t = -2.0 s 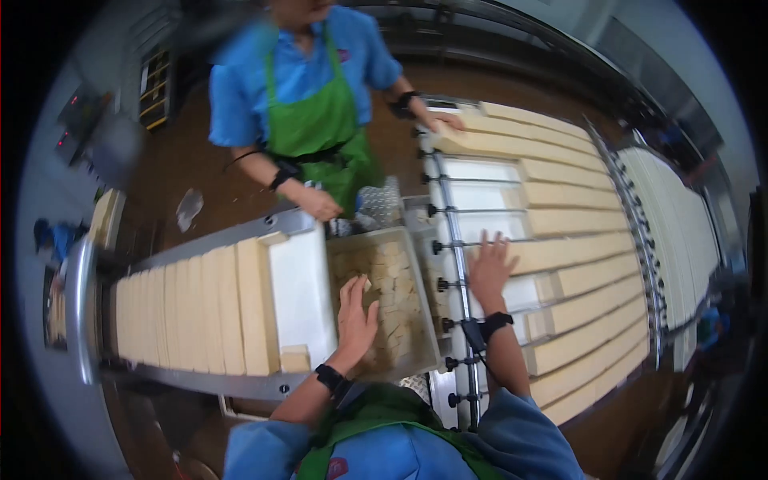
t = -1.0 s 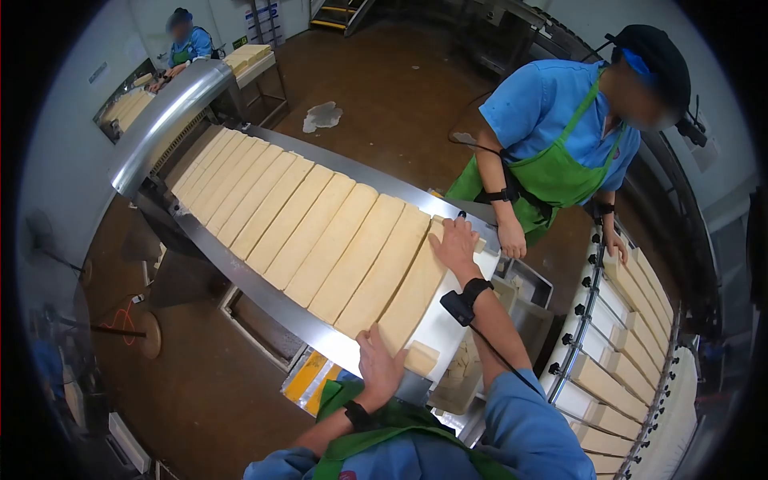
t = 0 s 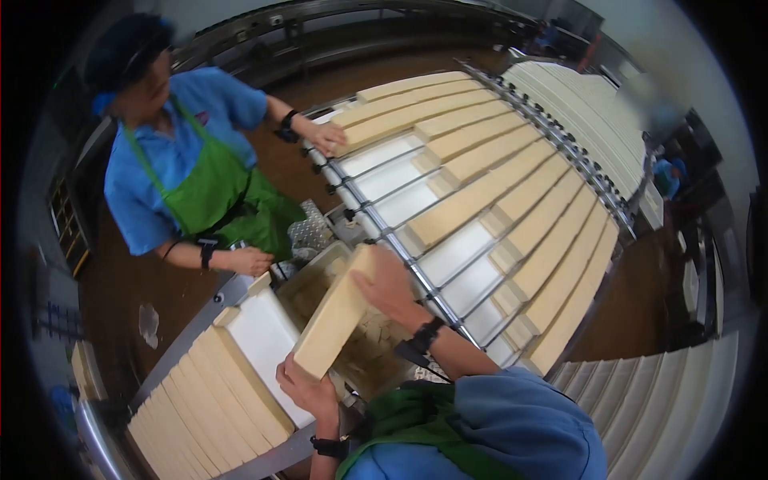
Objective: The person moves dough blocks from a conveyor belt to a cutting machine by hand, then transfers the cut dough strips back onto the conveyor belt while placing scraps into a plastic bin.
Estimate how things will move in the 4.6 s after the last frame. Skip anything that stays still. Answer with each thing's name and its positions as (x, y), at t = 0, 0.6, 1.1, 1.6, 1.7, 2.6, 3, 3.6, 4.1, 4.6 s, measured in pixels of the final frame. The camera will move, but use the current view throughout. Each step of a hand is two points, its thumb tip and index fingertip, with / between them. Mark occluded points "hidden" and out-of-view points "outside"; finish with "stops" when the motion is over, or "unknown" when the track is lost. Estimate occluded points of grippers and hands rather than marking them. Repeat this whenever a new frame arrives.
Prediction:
long pale dough block: (335, 312) (457, 258) (457, 254) (463, 249) (467, 247) (478, 242) (482, 234) (477, 238) stops
long pale dough block: (222, 396) (222, 396) (222, 396) (222, 396) (222, 396) (222, 396) (222, 396) (255, 376) (267, 370) (291, 353)
left hand: (321, 370)/(289, 355) (437, 301)/(419, 266) (432, 292)/(422, 256) (448, 274)/(428, 241) (438, 269)/(417, 242) (353, 343)/(336, 326) (334, 395)/(328, 383) (294, 427)/(267, 436) (296, 419)/(267, 428) (301, 403)/(267, 405)
right hand: (355, 274)/(369, 247) (474, 218)/(491, 218) (470, 224)/(488, 222) (474, 232)/(494, 217) (465, 246)/(483, 227) (432, 278)/(423, 270) (422, 277)/(417, 271) (255, 359)/(236, 343) (221, 346)/(217, 327) (261, 316)/(269, 294)

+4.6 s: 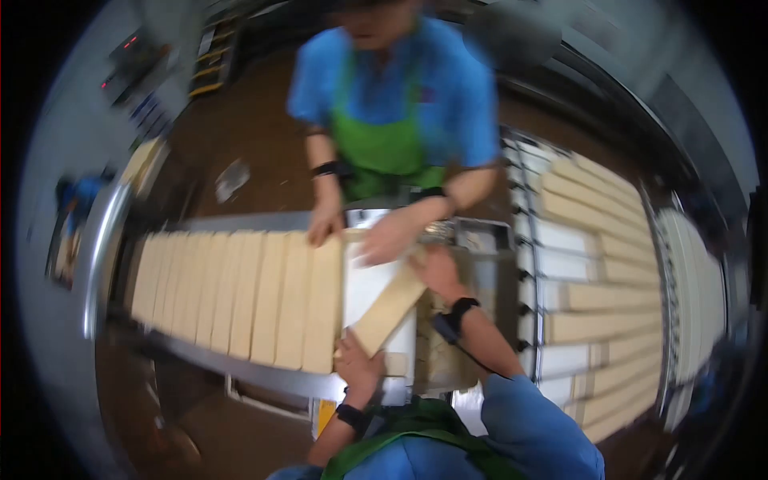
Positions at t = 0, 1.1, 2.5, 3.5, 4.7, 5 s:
long pale dough block: (390, 306) (588, 370) (586, 372) (616, 368) (606, 357) (597, 363)
left hand: (377, 352)/(348, 333) (557, 377)/(566, 346) (552, 368)/(556, 348) (561, 362)/(574, 345) (410, 360)/(415, 350) (330, 373)/(318, 363)
right hand: (408, 260)/(425, 249) (590, 343)/(595, 353) (590, 339)/(601, 348) (564, 358)/(578, 343) (548, 362)/(552, 342) (530, 350)/(542, 326)

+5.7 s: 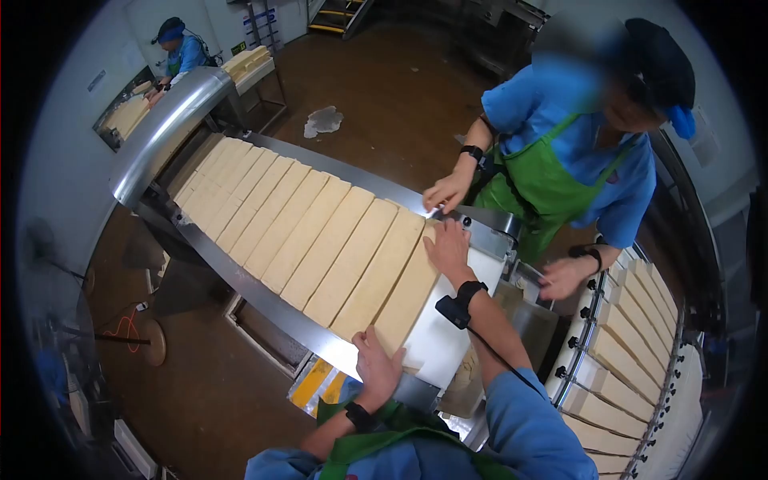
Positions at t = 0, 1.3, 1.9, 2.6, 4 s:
long pale dough block: (404, 292) (553, 454) (549, 458) (576, 469) (569, 462)
left hand: (401, 351)/(372, 328) (526, 459)/(555, 438) (542, 462)/(556, 446) (552, 456)/(570, 450) (475, 405)/(482, 395)
right hand: (426, 240)/(437, 229) (583, 460)/(586, 461) (577, 451)/(580, 458) (543, 463)/(564, 455) (538, 453)/(542, 451)

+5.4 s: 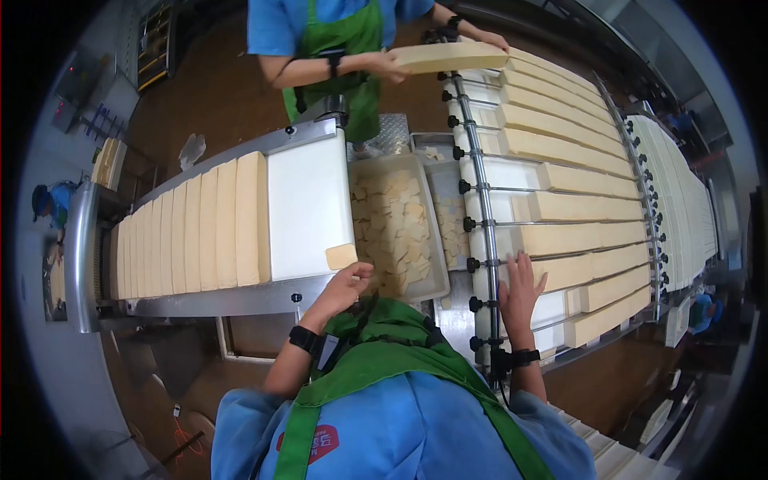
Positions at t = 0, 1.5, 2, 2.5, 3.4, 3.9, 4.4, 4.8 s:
long pale dough block: (251, 220) (236, 210) (277, 204) (444, 226) (559, 326) (564, 326) (572, 323) (591, 319)
left hand: (366, 282)/(371, 270) (279, 270)/(248, 261) (295, 259)/(266, 241) (368, 259)/(356, 224) (511, 334)/(519, 307) (514, 333)/(521, 306) (522, 326)/(527, 302) (518, 319)/(541, 298)
right hand: (503, 283)/(505, 260) (261, 169)/(267, 154) (319, 156)/(336, 147) (487, 212)/(505, 204) (568, 287)/(575, 297) (572, 288)/(587, 295) (579, 300)/(590, 305) (522, 321)/(543, 302)

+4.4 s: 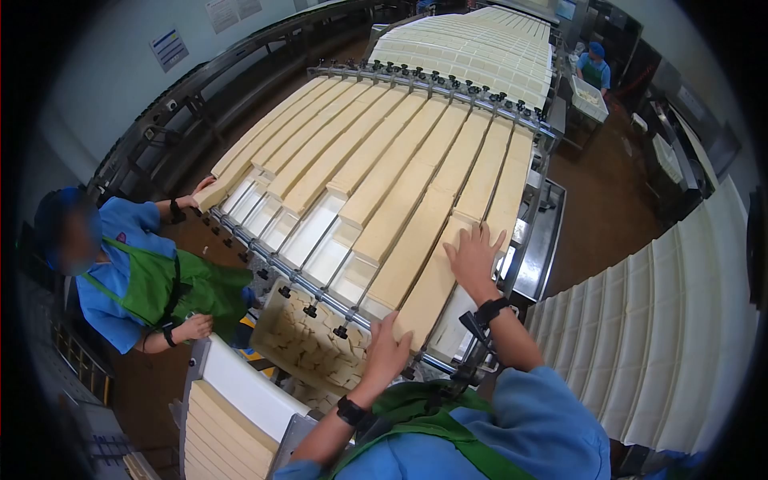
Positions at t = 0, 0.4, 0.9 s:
long pale dough block: (430, 294) (438, 274) (422, 277)
left hand: (409, 335)/(394, 313) (404, 331)/(398, 300) (297, 377)/(273, 365)
right hand: (445, 247)/(463, 234) (409, 329)/(408, 297) (395, 334)/(390, 296)

